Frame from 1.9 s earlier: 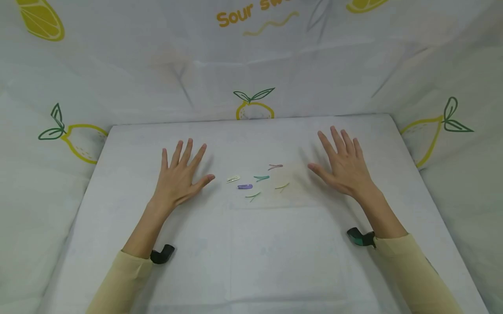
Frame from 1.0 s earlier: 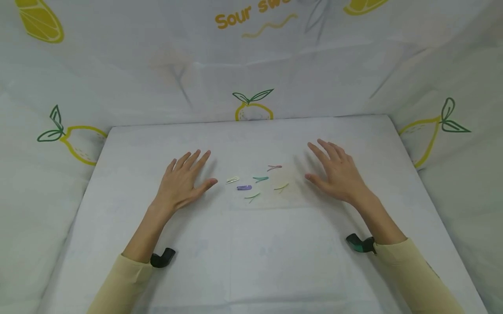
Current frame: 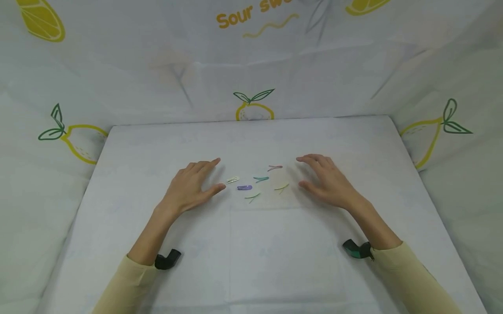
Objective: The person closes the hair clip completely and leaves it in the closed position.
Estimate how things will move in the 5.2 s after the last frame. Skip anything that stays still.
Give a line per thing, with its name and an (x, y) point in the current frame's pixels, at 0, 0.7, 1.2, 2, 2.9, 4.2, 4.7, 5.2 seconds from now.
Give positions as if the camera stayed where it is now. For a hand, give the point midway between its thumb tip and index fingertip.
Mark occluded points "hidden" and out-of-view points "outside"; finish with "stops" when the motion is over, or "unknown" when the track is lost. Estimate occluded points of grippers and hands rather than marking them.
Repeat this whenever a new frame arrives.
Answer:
left hand: (227, 173) (233, 178) (238, 181) (242, 186) (250, 190) (265, 191) (272, 192) (277, 192)
right hand: (305, 172) (299, 178) (297, 182) (295, 181) (294, 182) stops

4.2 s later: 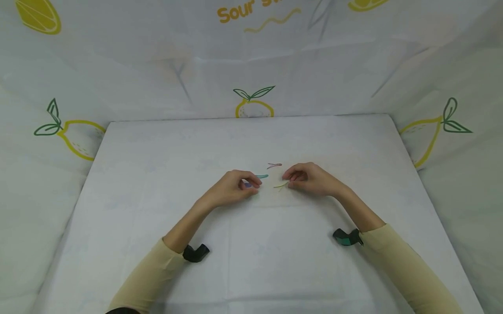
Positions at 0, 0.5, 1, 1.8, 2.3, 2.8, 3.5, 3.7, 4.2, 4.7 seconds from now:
left hand: (264, 189) (271, 190) (277, 190) (281, 188) (282, 190) (282, 189) (287, 190) (288, 189) (285, 186) (282, 183)

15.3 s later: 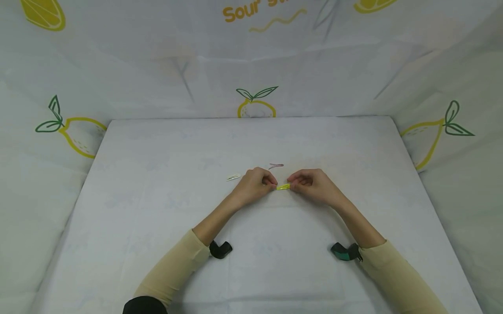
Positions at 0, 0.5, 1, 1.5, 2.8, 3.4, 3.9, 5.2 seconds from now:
left hand: (282, 187) (281, 185) (281, 183) (280, 178) (275, 166) stops
right hand: (296, 185) (296, 184) (295, 181) (296, 173) (293, 165) (290, 164) stops

